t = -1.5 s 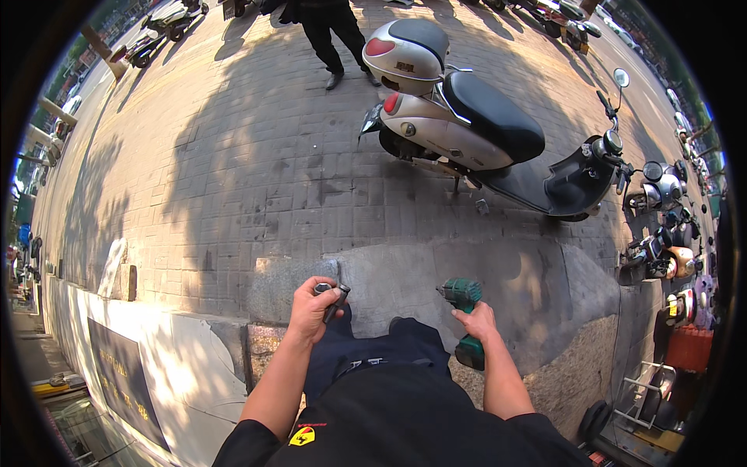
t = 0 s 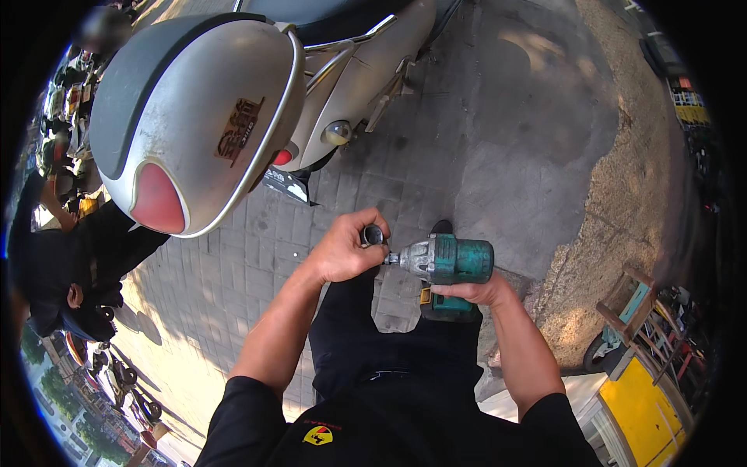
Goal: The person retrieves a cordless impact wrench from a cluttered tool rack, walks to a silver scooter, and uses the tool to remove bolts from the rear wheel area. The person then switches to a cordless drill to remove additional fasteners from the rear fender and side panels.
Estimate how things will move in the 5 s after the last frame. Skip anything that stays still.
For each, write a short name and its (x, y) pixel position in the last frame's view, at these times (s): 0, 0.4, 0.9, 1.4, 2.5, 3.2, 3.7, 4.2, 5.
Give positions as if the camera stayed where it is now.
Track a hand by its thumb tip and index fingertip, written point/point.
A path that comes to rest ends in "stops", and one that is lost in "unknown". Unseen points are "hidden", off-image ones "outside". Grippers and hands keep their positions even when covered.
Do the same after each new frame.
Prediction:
teal cordless impact wrench: (449, 269) (420, 217) (397, 166) (393, 158) stops
long narrow steel socket: (386, 258) (381, 187) (373, 135) (372, 129) stops
short wide chrome socket: (372, 236) (343, 174) hidden hidden hidden hidden hidden hidden hidden
left hand: (387, 252)/(384, 242) (356, 173)/(352, 172) (363, 156)/(362, 157) (377, 133)/(377, 136) (374, 130)/(377, 137) (372, 129)/(376, 132) (366, 129)/(372, 129) (370, 129)/(372, 133) (377, 133)/(375, 132)
right hand: (434, 291)/(431, 275) (412, 221)/(406, 212) (390, 162)/(385, 161) (385, 155)/(383, 156) (380, 154)/(380, 157) (379, 155)/(378, 159) (376, 157)/(376, 160) (378, 156)/(377, 159) (380, 161)/(378, 163)

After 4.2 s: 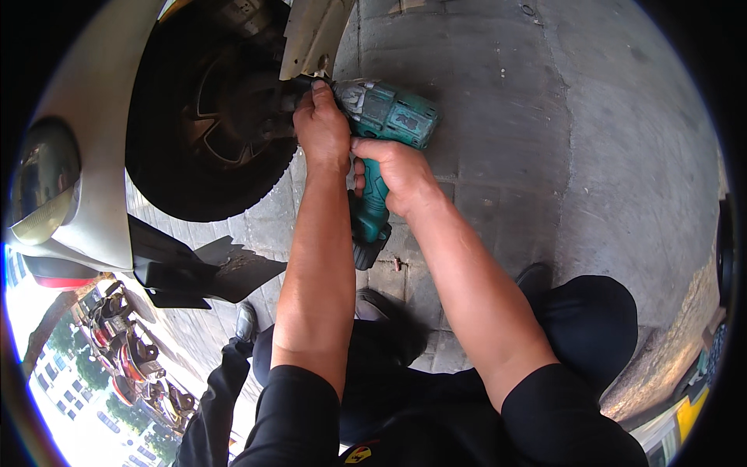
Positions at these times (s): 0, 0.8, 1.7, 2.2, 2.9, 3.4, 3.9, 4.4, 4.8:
teal cordless impact wrench: (383, 134) (394, 138) (418, 175) (414, 174) (406, 156) (380, 130) (381, 129) (419, 145) (455, 187)
long narrow steel socket: (309, 82) (316, 82) (306, 152) (298, 158) (312, 130) (298, 114) (299, 114) (351, 122) (407, 162)
short wide chrome socket: hidden hidden (327, 145) (320, 143) (337, 120) (308, 99) (307, 100) (353, 112) (410, 158)
left hand: (316, 83)/(335, 92) (332, 87)/(336, 86) (290, 146)/(309, 131) (297, 140)/(302, 121) (322, 113)/(332, 108) (304, 97)/(311, 94) (311, 96)/(314, 93) (364, 114)/(370, 116) (419, 157)/(424, 164)
right hand: (351, 142)/(351, 147) (365, 150)/(362, 156) (393, 188)/(389, 177) (389, 189)/(386, 177) (381, 172)/(380, 171) (356, 145)/(361, 147) (359, 148)/(360, 151) (396, 161)/(398, 162) (435, 198)/(435, 197)

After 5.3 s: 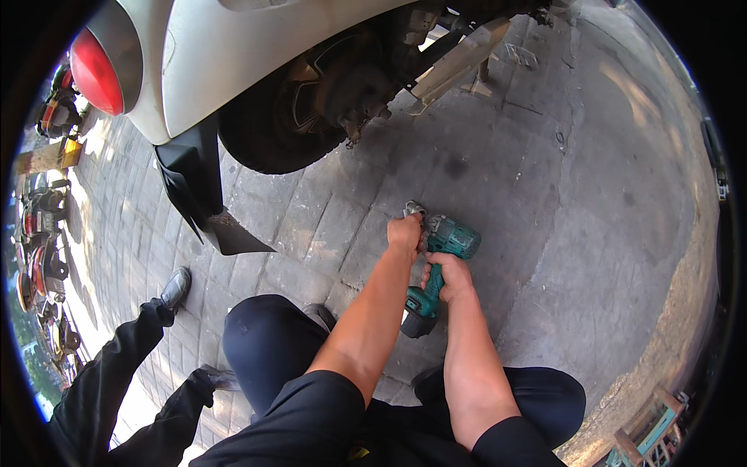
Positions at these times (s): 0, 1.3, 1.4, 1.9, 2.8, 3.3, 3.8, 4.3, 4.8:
teal cordless impact wrench: (444, 249) (442, 234) (443, 225) (441, 202) (426, 173) (424, 174) (426, 175) (429, 178) (437, 227)
long narrow steel socket: (409, 211) (394, 183) (391, 172) (384, 150) (368, 124) (369, 124) (369, 128) (373, 125) (387, 179)
short wide chrome socket: (414, 208) (408, 181) (406, 168) (395, 144) (382, 113) (383, 112) (386, 115) (390, 117) (407, 185)
left hand: (419, 211)/(421, 223) (413, 180)/(402, 179) (411, 169)/(400, 168) (402, 142)/(398, 141) (390, 117)/(389, 123) (389, 112)/(391, 119) (392, 120)/(393, 120) (393, 113)/(395, 126) (399, 169)/(404, 178)
right hand: (426, 252)/(426, 255) (418, 239)/(419, 237) (419, 230)/(420, 225) (411, 212)/(410, 209) (398, 179)/(397, 175) (396, 176)/(392, 175) (397, 179)/(396, 178) (401, 183)/(400, 180) (419, 229)/(419, 228)

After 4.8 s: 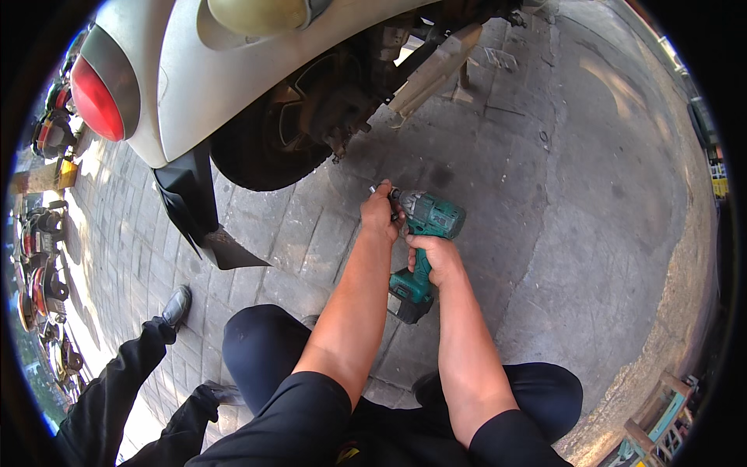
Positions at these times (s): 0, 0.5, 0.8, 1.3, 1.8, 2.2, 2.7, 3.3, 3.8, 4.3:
teal cordless impact wrench: (425, 233) (449, 247) (451, 234) (447, 232) (448, 213) (443, 197) (444, 223) (448, 253) (452, 254) (438, 276)
long narrow steel socket: (375, 190) (373, 190) (375, 129) (377, 125) (379, 122) (376, 124) (388, 167) (418, 211) (429, 214) (421, 208)
short wide chrome socket: (393, 195) (389, 215) (386, 226) stops
left hand: (385, 180)/(391, 189) (387, 186)/(391, 190) (383, 130)/(387, 130) (379, 123)/(386, 120) (384, 123)/(387, 120) (379, 118)/(389, 115) (398, 167)/(405, 167) (429, 216)/(431, 221) (420, 201)/(422, 201) (399, 173)/(402, 171)
right hand: (408, 237)/(408, 236) (429, 242)/(427, 241) (427, 230)/(423, 224) (420, 230)/(416, 224) (417, 209)/(412, 201) (405, 197)/(403, 190) (413, 230)/(411, 232) (436, 255)/(433, 256) (446, 248)/(456, 251) outside

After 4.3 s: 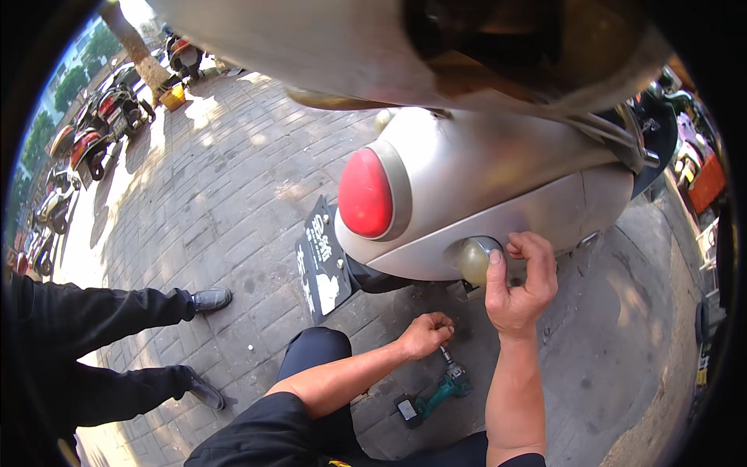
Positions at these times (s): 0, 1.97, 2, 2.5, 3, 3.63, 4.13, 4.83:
left hand: (453, 330)/(453, 329) (399, 334)/(405, 327) (401, 339)/(406, 332) (405, 398)/(404, 392) (497, 431)/(482, 416) (574, 406)/(558, 411) unknown
right hand: (501, 254)/(515, 241) (458, 223)/(468, 230) (455, 224)/(465, 230) (510, 337)/(512, 341) outside unknown

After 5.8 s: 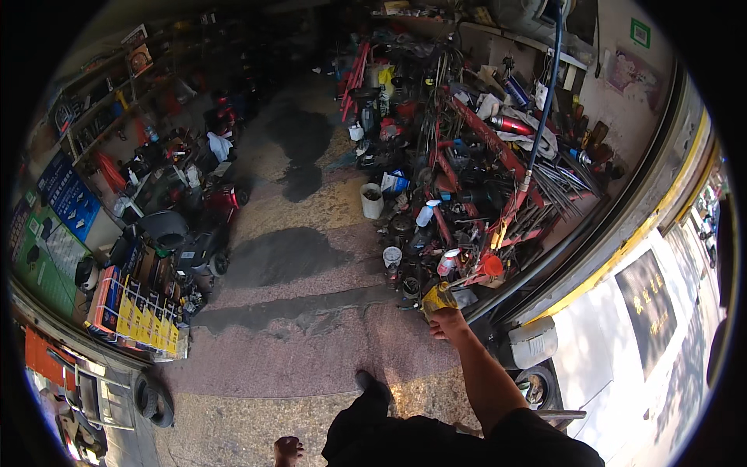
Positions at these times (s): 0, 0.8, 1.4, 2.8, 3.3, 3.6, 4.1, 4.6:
left hand: (292, 440)/(292, 444) (295, 392)/(304, 396) (310, 356)/(312, 363) outside outside outside unknown
right hand: (430, 315)/(439, 320) (393, 187)/(396, 191) (363, 204)/(366, 206) outside outside outside outside unknown

